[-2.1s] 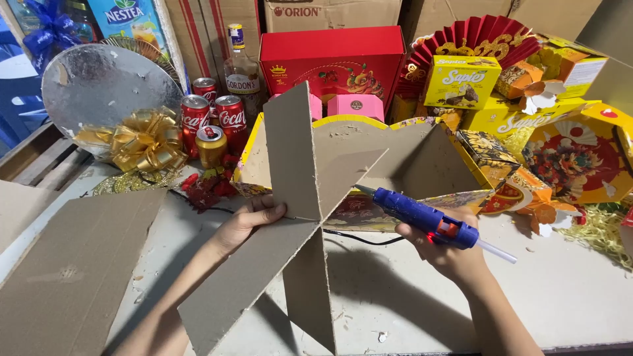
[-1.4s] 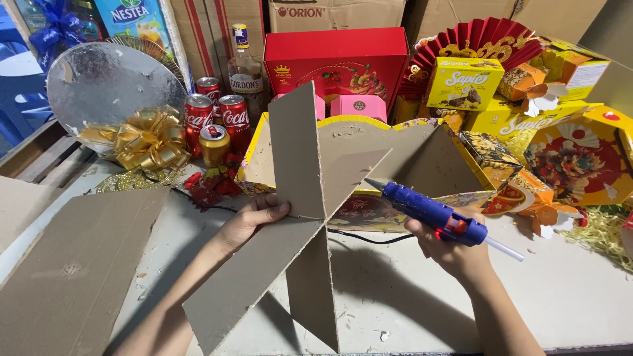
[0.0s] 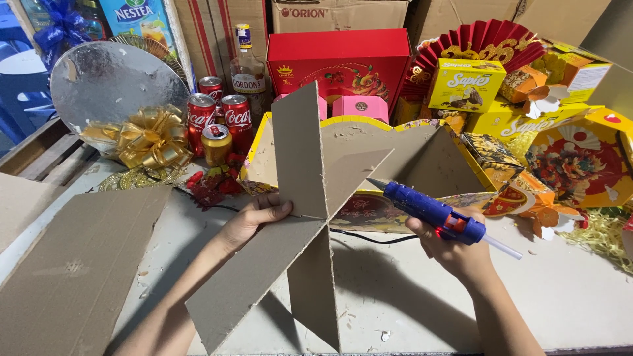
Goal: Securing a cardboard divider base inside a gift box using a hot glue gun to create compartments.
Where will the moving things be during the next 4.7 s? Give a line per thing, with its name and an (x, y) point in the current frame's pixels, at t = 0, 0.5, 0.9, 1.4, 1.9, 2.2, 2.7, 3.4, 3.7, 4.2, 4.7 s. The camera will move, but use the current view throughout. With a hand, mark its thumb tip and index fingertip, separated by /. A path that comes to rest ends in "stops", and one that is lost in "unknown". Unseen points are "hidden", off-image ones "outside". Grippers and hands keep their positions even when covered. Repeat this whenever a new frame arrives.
blue hot glue gun: (435, 212) (449, 207) (438, 210) (450, 204) (442, 206) (440, 207) (442, 202) stops
right hand: (412, 217)/(430, 248) (420, 210)/(430, 246) (413, 216)/(429, 250) (419, 208)/(432, 250) (415, 210)/(431, 249) (415, 210)/(432, 251) (417, 205)/(432, 247) (417, 202)/(412, 224) (415, 206)/(409, 223) (423, 204)/(414, 205) (421, 207)/(411, 204)

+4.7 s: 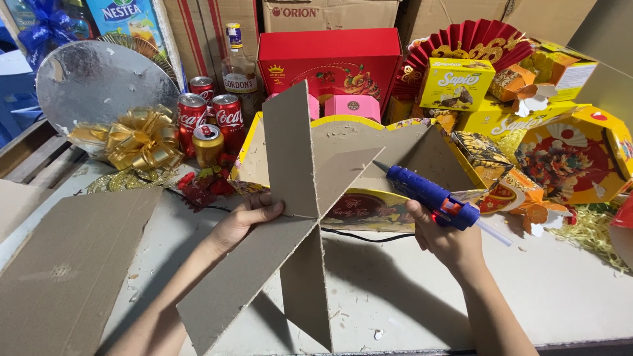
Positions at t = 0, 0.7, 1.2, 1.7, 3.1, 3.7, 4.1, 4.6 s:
blue hot glue gun: (434, 197) (438, 193) (445, 190) (441, 190) (440, 188) (441, 188) (475, 180) (525, 175)
right hand: (412, 205)/(403, 202) (415, 198)/(405, 194) (422, 193)/(410, 192) (417, 194)/(406, 193) (418, 193)/(409, 198) (417, 191)/(409, 200) (460, 177)/(437, 199) (494, 166)/(472, 172)

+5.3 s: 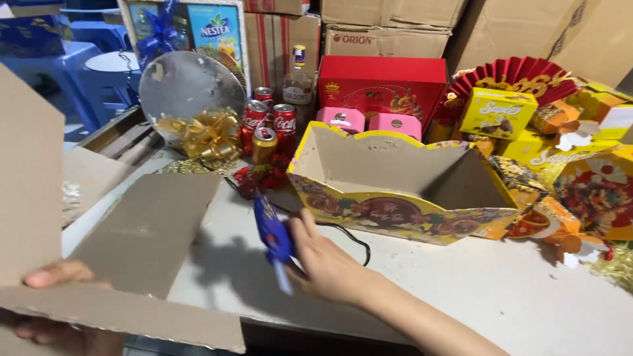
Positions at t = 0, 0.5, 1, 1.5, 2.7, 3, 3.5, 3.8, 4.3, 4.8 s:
cross-shaped cardboard divider: (40, 262) (76, 285) (114, 278) (139, 272) (352, 118) (292, 83) (201, 121) (216, 152) (252, 144) (294, 118)
blue hot glue gun: (274, 235) (230, 230) (236, 239) stops
open yellow decorated gift box: (396, 186) (396, 186) (396, 186) (385, 183) (396, 208) (383, 203) stops
large red gift box: (381, 92) (381, 92) (381, 92) (381, 92) (381, 92) (377, 128) (383, 104) (386, 101) (387, 101) (397, 106)
left hand: (27, 336)/(27, 287) (73, 304)/(85, 308) unknown
right hand: (276, 265)/(285, 239) (232, 250)/(243, 226) (310, 210)/(303, 186) (397, 223)/(399, 195) (412, 237)/(402, 224) (412, 160)/(416, 106) (430, 89)/(417, 55) (435, 62)/(421, 45) (432, 61)/(428, 45) (379, 109)/(389, 74)

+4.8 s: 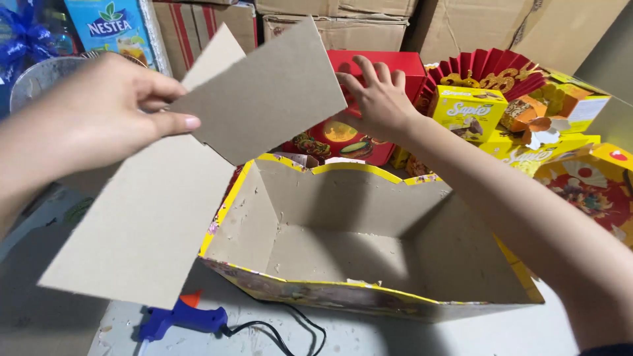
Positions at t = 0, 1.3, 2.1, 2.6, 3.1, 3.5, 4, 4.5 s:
cross-shaped cardboard divider: (213, 148) (206, 156) (206, 165) (206, 162) (205, 154) (207, 157) (219, 148) (225, 147)
large red gift box: (351, 111) (325, 100) (326, 97) (326, 97) (316, 89) stops
small pink hexagonal box: (295, 160) (295, 160) (295, 160) (288, 143) (277, 146) stops
small pink hexagonal box: (344, 161) (344, 161) (344, 161) (344, 161) (344, 161) (344, 161) (369, 164) (393, 168)
left hand: (196, 125)/(201, 121) (184, 138)/(195, 140) (188, 147)/(198, 139) (186, 144)/(196, 137) (187, 134)/(193, 126) (192, 139)/(197, 131) (211, 131)/(214, 108) (214, 128)/(215, 108)
right hand: (330, 118)/(338, 75) (337, 79)/(324, 27) (310, 174)/(309, 159) (301, 157)/(296, 154) (296, 117)/(289, 75) (332, 89)/(358, 99) (326, 167)/(346, 171) (350, 85)/(367, 70)

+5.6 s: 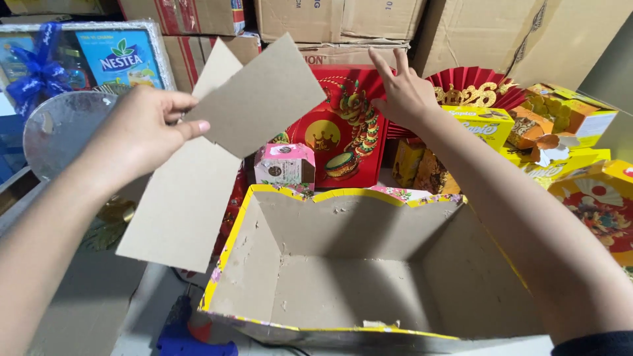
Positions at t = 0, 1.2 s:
cross-shaped cardboard divider: (222, 147) (401, 252)
open yellow decorated gift box: (356, 269) (365, 286)
large red gift box: (326, 129) (351, 157)
left hand: (207, 128)/(207, 104) (378, 236)/(400, 244)
right hand: (371, 102)/(371, 48) outside/(513, 354)

